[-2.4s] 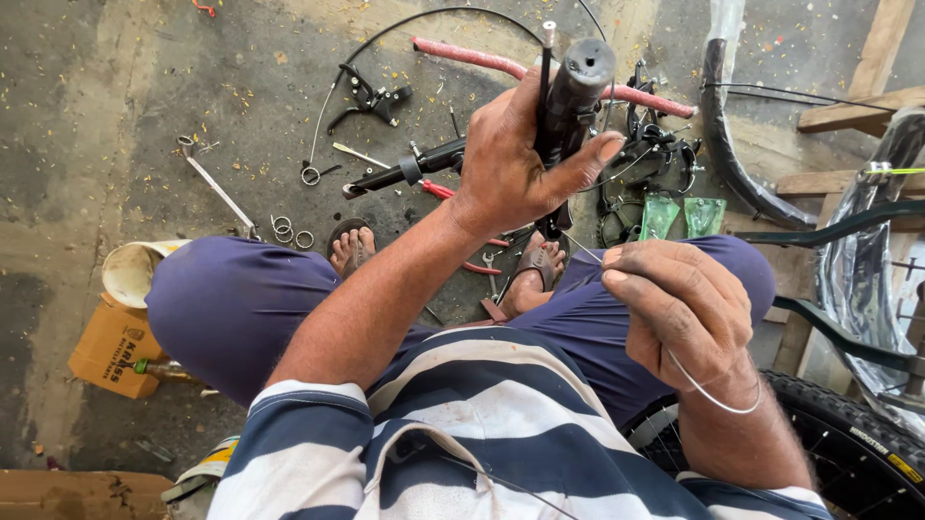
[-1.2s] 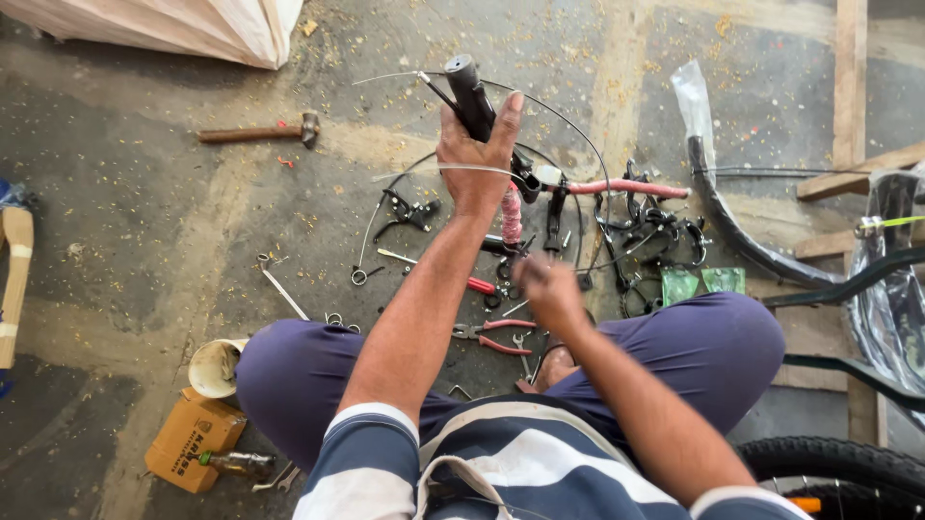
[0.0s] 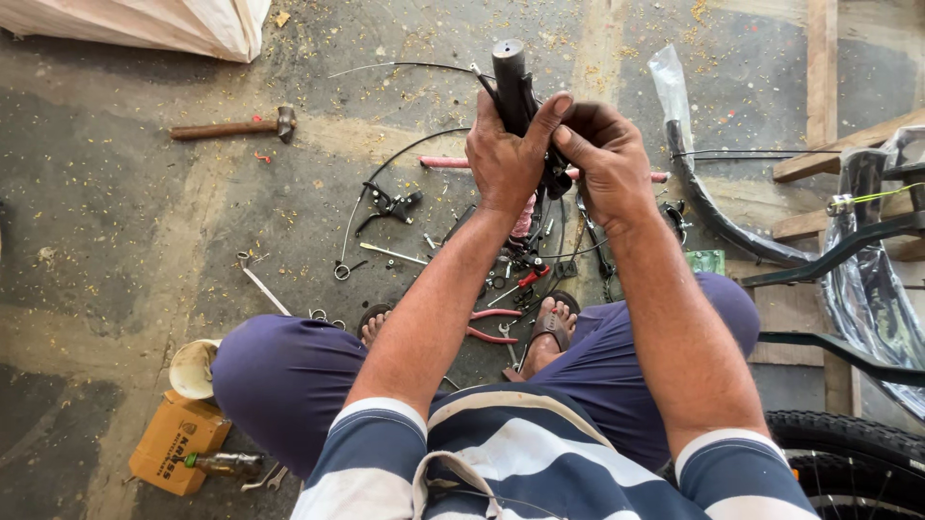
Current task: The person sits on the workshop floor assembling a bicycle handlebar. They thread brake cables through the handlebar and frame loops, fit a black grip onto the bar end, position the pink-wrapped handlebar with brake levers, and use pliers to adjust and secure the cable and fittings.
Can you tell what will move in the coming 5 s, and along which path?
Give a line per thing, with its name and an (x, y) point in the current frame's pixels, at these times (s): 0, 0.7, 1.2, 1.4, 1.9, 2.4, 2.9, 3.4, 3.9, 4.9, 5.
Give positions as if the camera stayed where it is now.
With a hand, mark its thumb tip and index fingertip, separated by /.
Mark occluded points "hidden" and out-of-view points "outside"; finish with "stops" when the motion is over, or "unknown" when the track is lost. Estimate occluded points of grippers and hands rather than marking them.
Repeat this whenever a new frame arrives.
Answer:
pink-wrapped handlebar with black grips: (526, 144) (540, 137) (547, 122) (539, 123) (537, 121) (532, 121) (531, 119) (525, 118) (529, 165) (500, 186) (471, 185)
short black cable housing: (488, 90) (504, 80) (515, 83) (508, 81) (504, 83) (496, 81) (497, 82) (486, 82) (463, 87) (440, 61) (401, 50)
short silver inner brake wire: hidden hidden hidden hidden hidden hidden hidden hidden (530, 202) (516, 238) (532, 256)
left hand: (566, 104)/(520, 110) (585, 91)/(532, 103) (592, 95)/(538, 104) (586, 93)/(534, 103) (585, 95)/(532, 103) (578, 91)/(528, 103) (578, 90)/(529, 101) (568, 91)/(521, 102) (556, 97)/(502, 98) (493, 79)/(481, 77) (460, 87)/(441, 85)
right hand: (561, 129)/(564, 107) (576, 170)/(584, 162) (574, 169)/(586, 166) (569, 170)/(588, 166) (568, 167)/(585, 166) (553, 191)/(579, 176) (561, 168)/(584, 153) (548, 194)/(561, 179) (530, 203)/(533, 196) (528, 244)/(528, 244) (560, 279)/(557, 270)

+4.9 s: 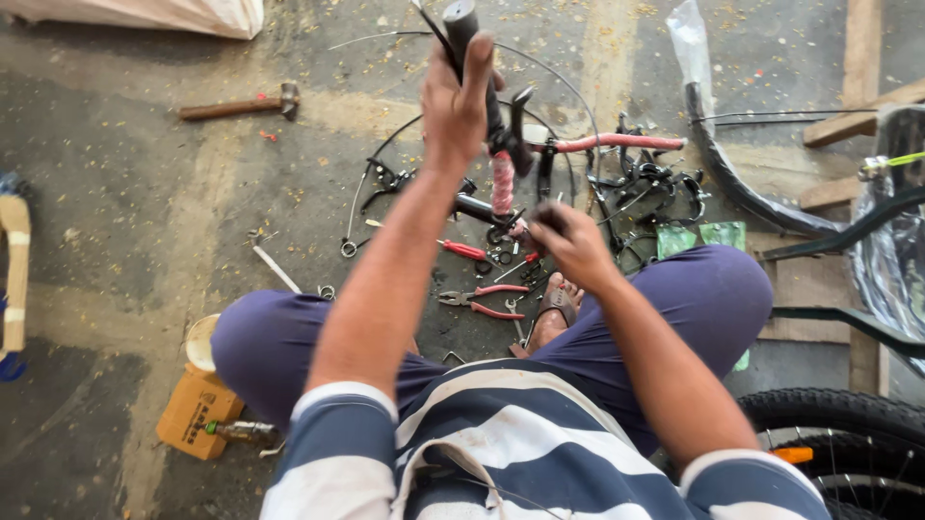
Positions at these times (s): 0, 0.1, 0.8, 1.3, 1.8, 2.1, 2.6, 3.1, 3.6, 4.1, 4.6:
pink-wrapped handlebar with black grips: (500, 166) (470, 166) (351, 326) (351, 326) (351, 326) (351, 326) (351, 326) (351, 326) (351, 326) (398, 296) (380, 298)
short black cable housing: (437, 32) (395, 21) (223, 267) (338, 124) (343, 137) (360, 161) (317, 158) (560, 139) (523, 188) (480, 227) (498, 236)
short silver inner brake wire: (520, 217) (536, 235) (578, 186) (568, 201) (560, 205) (527, 235) (444, 325) (452, 324) (400, 319) (385, 335) (391, 333)
left hand: (493, 50)/(481, 48) (459, 60)/(439, 58) (255, 281)/(245, 230) (347, 134)/(360, 116) (346, 141)/(360, 127) (372, 170)/(384, 151) (440, 250)/(465, 244) (524, 273)/(525, 287) (462, 249)/(463, 265) (402, 321)/(396, 310) (375, 333)/(372, 319)
right hand: (532, 223)/(533, 223) (565, 258)/(562, 249) (650, 95)/(636, 84) (521, 136)/(521, 122) (516, 140)/(514, 129) (474, 158)/(463, 136) (497, 187)/(465, 196) (586, 94)/(575, 98) (532, 166)/(536, 161) (428, 244)/(433, 244) (421, 265)/(435, 257)

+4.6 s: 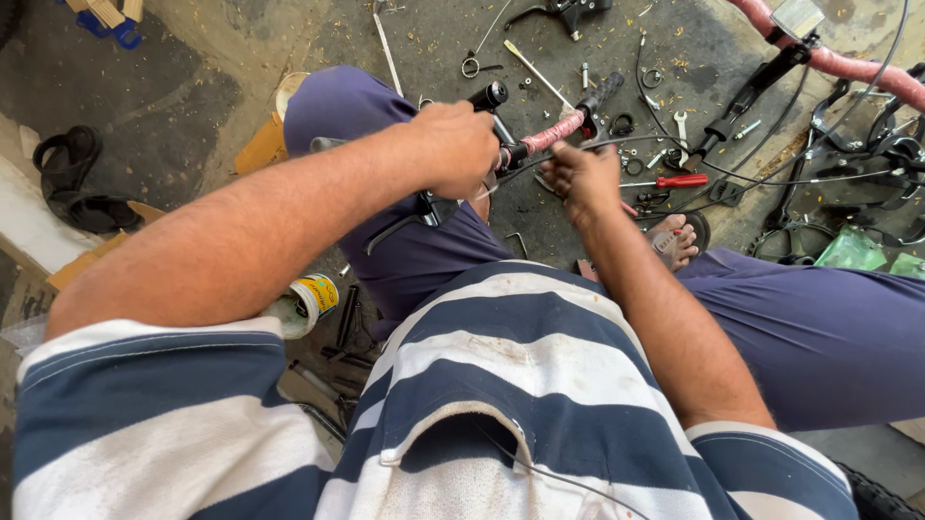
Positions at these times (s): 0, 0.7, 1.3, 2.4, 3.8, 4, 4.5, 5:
pink-wrapped handlebar with black grips: (512, 153) (516, 153) (518, 156) (565, 221) (540, 181) (538, 182) (541, 177) (523, 176)
short black cable housing: (668, 140) (655, 138) (679, 126) hidden (508, 187) (503, 195) (519, 179) (511, 200)
left hand: (473, 181)/(476, 164) (483, 173)/(470, 170) (521, 143)/(508, 125) (518, 199)/(545, 174) (495, 145)/(496, 144) (496, 152)/(502, 160) (478, 148)/(479, 146) (511, 178)/(507, 167)
right hand: (557, 130)/(577, 129) (518, 158)/(530, 163) (515, 158)/(526, 143) (515, 170)/(501, 137) (516, 163)/(529, 144) (517, 155)/(533, 148) (564, 155)/(573, 156) (547, 163)/(559, 164)

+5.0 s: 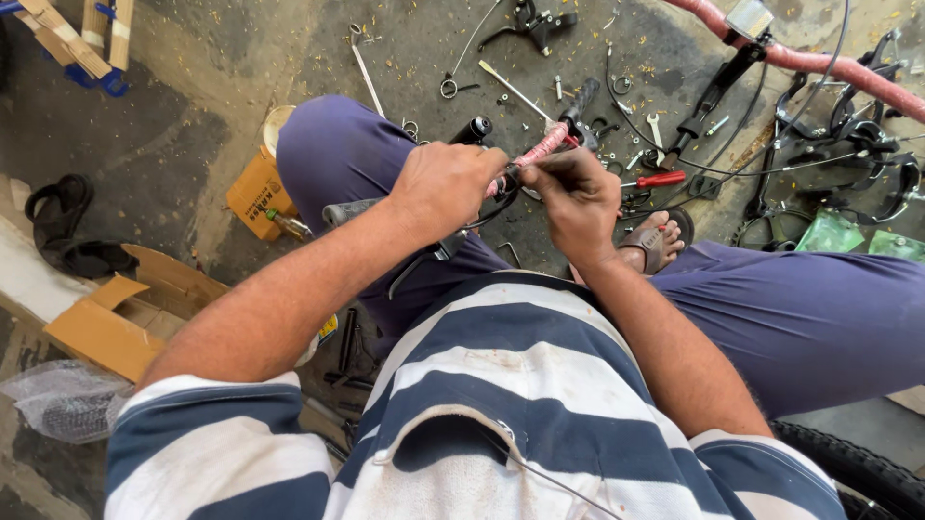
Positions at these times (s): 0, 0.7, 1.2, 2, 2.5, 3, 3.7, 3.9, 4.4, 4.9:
pink-wrapped handlebar with black grips: (509, 170) (505, 173) (510, 182) (501, 185) (660, 6) (559, 112) (471, 161) (475, 162) (494, 72) (463, 171)
short black cable housing: (499, 207) (492, 221) (488, 232) (489, 204) (564, 166) (629, 202) (552, 168) (574, 148) (592, 125) hidden
long black cable housing: (838, 51) (838, 51) (838, 51) (838, 51) (838, 51) (838, 51) (838, 51) (867, 23) outside outside
left hand: (497, 186)/(492, 175) (490, 218)/(491, 202) (492, 206)/(488, 183) (499, 247)/(472, 185) (503, 179)/(478, 62) (382, 121)/(309, 27) (332, 267)/(302, 238) (353, 251)/(323, 220) (341, 50)/(332, 10) (478, 80)/(443, 10)
right hand: (531, 169)/(541, 169) (486, 188)/(481, 186) (497, 193)/(482, 197) (500, 155)/(490, 169) (632, 15)/outside (548, 146)/(532, 97) (536, 116)/(561, 66) (742, 125)/(788, 143) (718, 79)/(713, 76) (646, 54)/(642, 56)

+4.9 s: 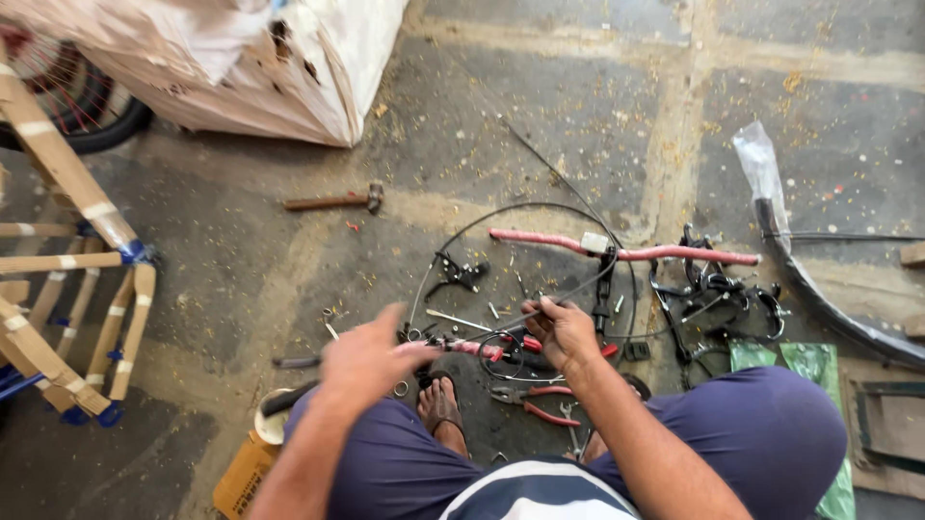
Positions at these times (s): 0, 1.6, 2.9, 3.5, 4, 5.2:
pink-wrapped handlebar with black grips: (438, 347) (438, 347) (438, 347) (438, 347) (438, 347) (390, 373)
long black cable housing: (585, 202) (279, 431) (360, 325) (302, 328) (115, 388) outside
long silver inner brake wire: (474, 84) (613, 263) (536, 154) (444, 160) (591, 246) (524, 436)
left hand: (429, 347)/(392, 308) (376, 322)/(386, 318) (399, 262)/(407, 261) (396, 262)/(404, 262) (275, 309)/(270, 300) (254, 352)/(255, 345)

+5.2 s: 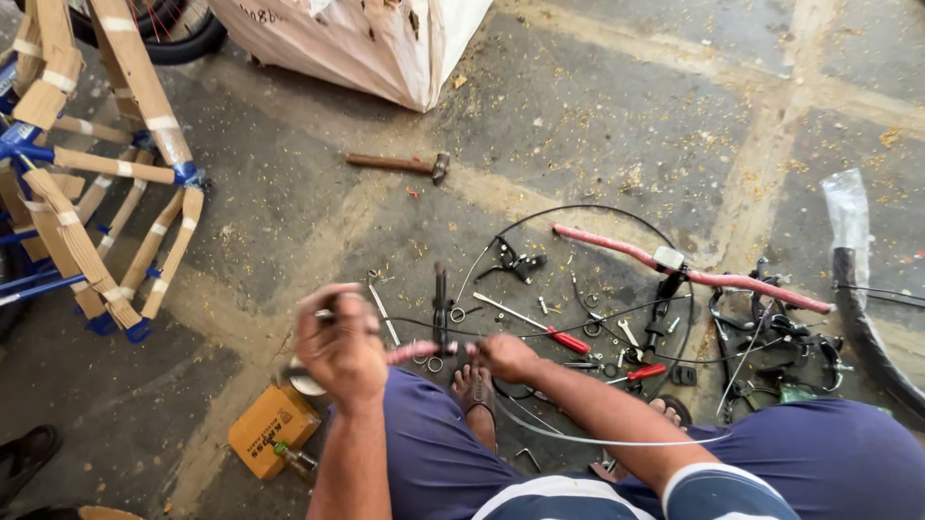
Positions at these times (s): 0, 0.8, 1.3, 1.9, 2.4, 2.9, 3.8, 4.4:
pink-wrapped handlebar with black grips: (445, 350) (523, 263) (544, 278) (527, 267) (519, 299) (537, 330) (585, 341) (520, 345)
long black cable housing: (412, 322) (610, 248) (563, 196) (515, 141) (464, 204) (499, 260) (466, 317) (566, 287)
long silver inner brake wire: (607, 442) (736, 395) (686, 339) (666, 375) (705, 328) (700, 365) (731, 440) (649, 384)
left hand: (347, 299)/(346, 293) (394, 116)/(398, 124) unknown
right hand: (452, 351)/(465, 349) (525, 301)/(529, 297) (541, 306)/(546, 295) (516, 295)/(527, 295) (521, 334)/(516, 313) (517, 356)/(517, 339) (580, 342)/(570, 309) (529, 315)/(514, 293)

